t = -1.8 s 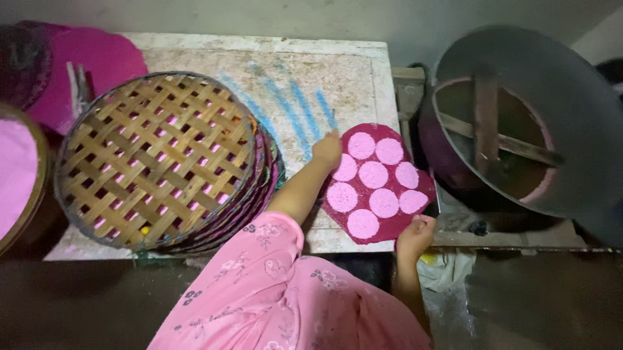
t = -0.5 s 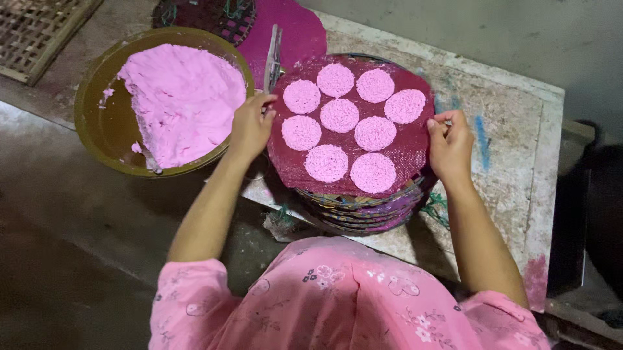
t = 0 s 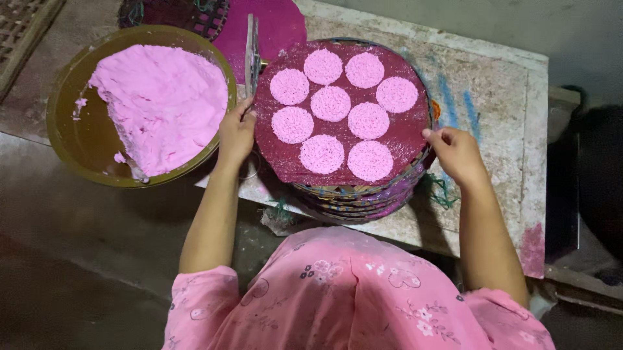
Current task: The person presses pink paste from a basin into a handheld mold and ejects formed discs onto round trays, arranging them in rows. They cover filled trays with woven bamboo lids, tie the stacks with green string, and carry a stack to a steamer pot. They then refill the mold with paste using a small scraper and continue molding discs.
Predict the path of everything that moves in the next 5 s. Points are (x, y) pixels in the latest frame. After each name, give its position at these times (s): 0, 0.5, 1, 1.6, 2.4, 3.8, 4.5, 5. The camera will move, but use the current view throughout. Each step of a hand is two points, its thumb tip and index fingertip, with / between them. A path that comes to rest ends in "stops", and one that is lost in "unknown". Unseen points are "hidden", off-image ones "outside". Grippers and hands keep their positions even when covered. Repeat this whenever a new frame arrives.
dark red mat with nine pink discs: (341, 113) (351, 119) (359, 117) stops
green string: (443, 192) (443, 192) (324, 187) (206, 182) (274, 193) (227, 156) (258, 101) (245, 93)
left hand: (253, 114)/(251, 100) (261, 126)/(257, 108) (292, 207)/(276, 182) (131, 151)/(136, 144) (269, 194)/(272, 193) (184, 147)/(203, 126) outside outside
right hand: (429, 131)/(433, 145) (447, 135)/(445, 147) (437, 183)/(432, 170) (497, 161)/(500, 159) (523, 150)/(515, 140) (541, 160)/(532, 152) (538, 128)/(547, 111) (547, 106)/(549, 85)

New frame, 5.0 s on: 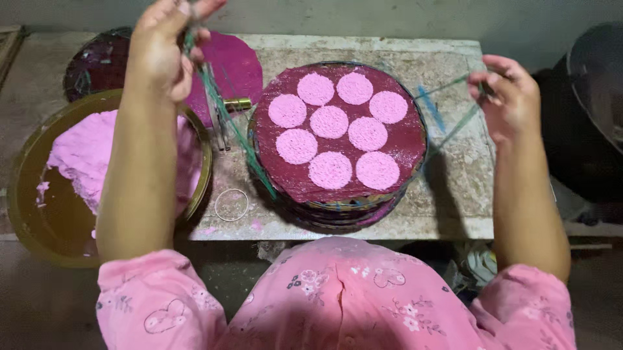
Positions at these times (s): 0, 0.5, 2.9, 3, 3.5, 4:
dark red mat with nine pink discs: (339, 132) (339, 132) outside outside outside outside
stack of woven bamboo trays: (338, 154) (338, 154) outside outside outside outside
green string: (232, 126) (225, 116) outside outside (611, 72) outside
left hand: (188, 12)/outside (192, 10)/outside outside outside outside (407, 41)/(414, 26)
right hand: (487, 80)/(484, 63) (469, 94)/(466, 75) outside outside outside outside

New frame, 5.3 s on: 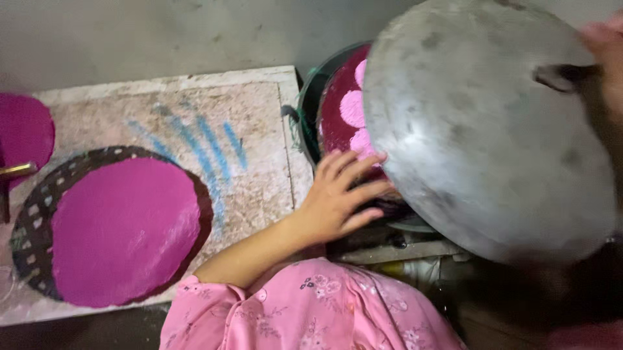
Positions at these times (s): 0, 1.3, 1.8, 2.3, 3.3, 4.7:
large metal pot lid: (492, 131) (421, 124) (422, 110) (422, 110) hidden hidden
dark round woven tray: (105, 224) (105, 224) (105, 224) (101, 193) (124, 195) (102, 183)
round magenta mat: (127, 231) (127, 231) (127, 231) (138, 200) (129, 193) (92, 185)
small white ring: (4, 284) (4, 284) (4, 284) (4, 284) (22, 262) (58, 222)
handheld press mold with brass barrel: (8, 177) (8, 177) (8, 177) (8, 177) (8, 177) (99, 252)
left hand: (377, 212)/(388, 179) (331, 156)/(322, 131) (255, 171)/(241, 153) (75, 219)/(35, 227) (62, 270)/(55, 267) (141, 267)/(157, 237)
right hand: (570, 42)/(572, 70) (420, 44)/(447, 62) (406, 92)/(419, 60) (197, 237)/(183, 209) (72, 200)/(64, 182) (106, 266)/(105, 233)

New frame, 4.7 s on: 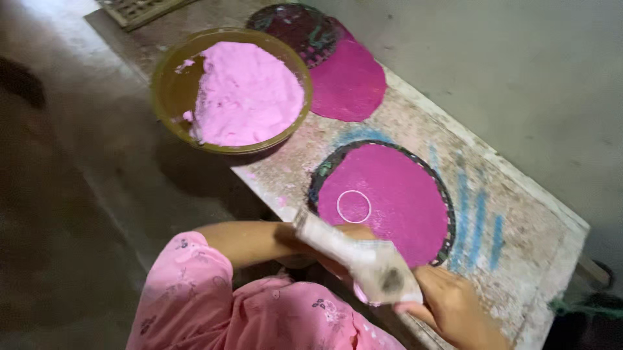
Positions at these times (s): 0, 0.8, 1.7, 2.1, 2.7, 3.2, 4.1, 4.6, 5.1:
handheld press mold with brass barrel: (375, 269) (219, 127) (203, 89) (219, 101) (216, 93) (181, 82) (182, 88) (200, 90) (223, 101)
thin metal scraper: (197, 128) (197, 128) (197, 128) (197, 128) (197, 128) (197, 128) (224, 93) (240, 72) (201, 67)
left hand: (366, 292)/(386, 277) (216, 134)/(228, 123) (216, 98)/(209, 84) (225, 108)/(211, 77) (225, 102)/(210, 71) (199, 90)/(168, 61) (199, 87)/(174, 65) (218, 97)/(201, 64) (227, 112)/(231, 98)
right hand: (399, 308)/(411, 278) (289, 164)/(287, 157) (235, 82)/(238, 73) (225, 72)/(227, 43) (237, 106)/(209, 77) (222, 112)/(215, 95) (242, 129)/(246, 127) (281, 89)/(271, 86) (234, 92)/(232, 87)

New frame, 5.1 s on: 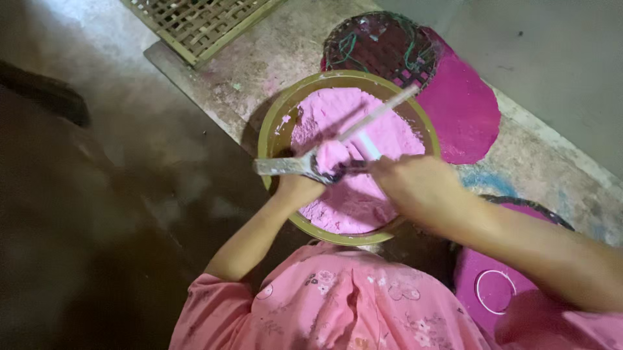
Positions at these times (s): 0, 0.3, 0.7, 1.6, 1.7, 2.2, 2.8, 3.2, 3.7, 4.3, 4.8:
handheld press mold with brass barrel: (331, 158) (317, 148) (300, 137) (319, 140) (332, 150) (319, 159) (310, 135) (324, 136) (366, 178) outside (595, 349)
thin metal scraper: (360, 166) (360, 147) (361, 142) (369, 161) (368, 156) (350, 161) (334, 160) (349, 165) (330, 204) stops
left hand: (335, 170)/(336, 152) (322, 151)/(314, 116) (313, 148)/(293, 118) (312, 139)/(296, 100) (330, 154)/(319, 109) (328, 174)/(318, 127) (318, 143)/(299, 105) (322, 146)/(296, 106) (360, 204)/(368, 197) outside/(516, 329) (549, 342)/(618, 281)
right hand: (385, 182)/(377, 171) (423, 161)/(403, 150) (412, 168)/(401, 151) (385, 160)/(370, 153) (386, 163)/(376, 156) (400, 181)/(387, 166) (358, 182)/(346, 157) (363, 182)/(353, 158) (461, 181)/(465, 119) outside outside

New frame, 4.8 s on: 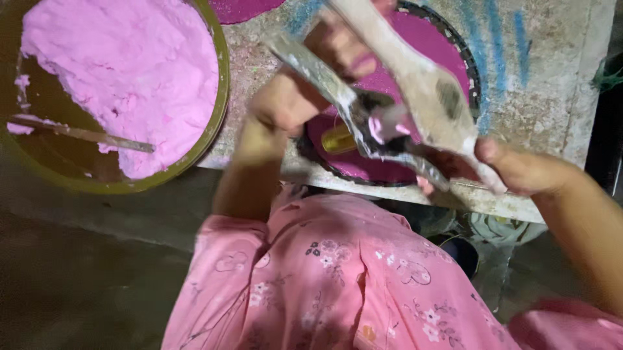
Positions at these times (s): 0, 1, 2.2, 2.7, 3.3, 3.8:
small white ring: (346, 114) (346, 114) (346, 114) (355, 127) (345, 75) (345, 100)
handheld press mold with brass barrel: (404, 112) (384, 114) (384, 100) (435, 109) (503, 143) (499, 133)
left hand: (310, 141)/(359, 13) (308, 54)/(318, 58) (306, 29)/(322, 36) (345, 147)/(348, 81) (327, 75)/(315, 20) (336, 123)/(337, 116)
right hand: (486, 146)/(419, 154) (416, 131)/(423, 167) (413, 117)/(422, 149) (473, 166)/(429, 150) (514, 199)/(472, 174) (511, 189)/(470, 169)

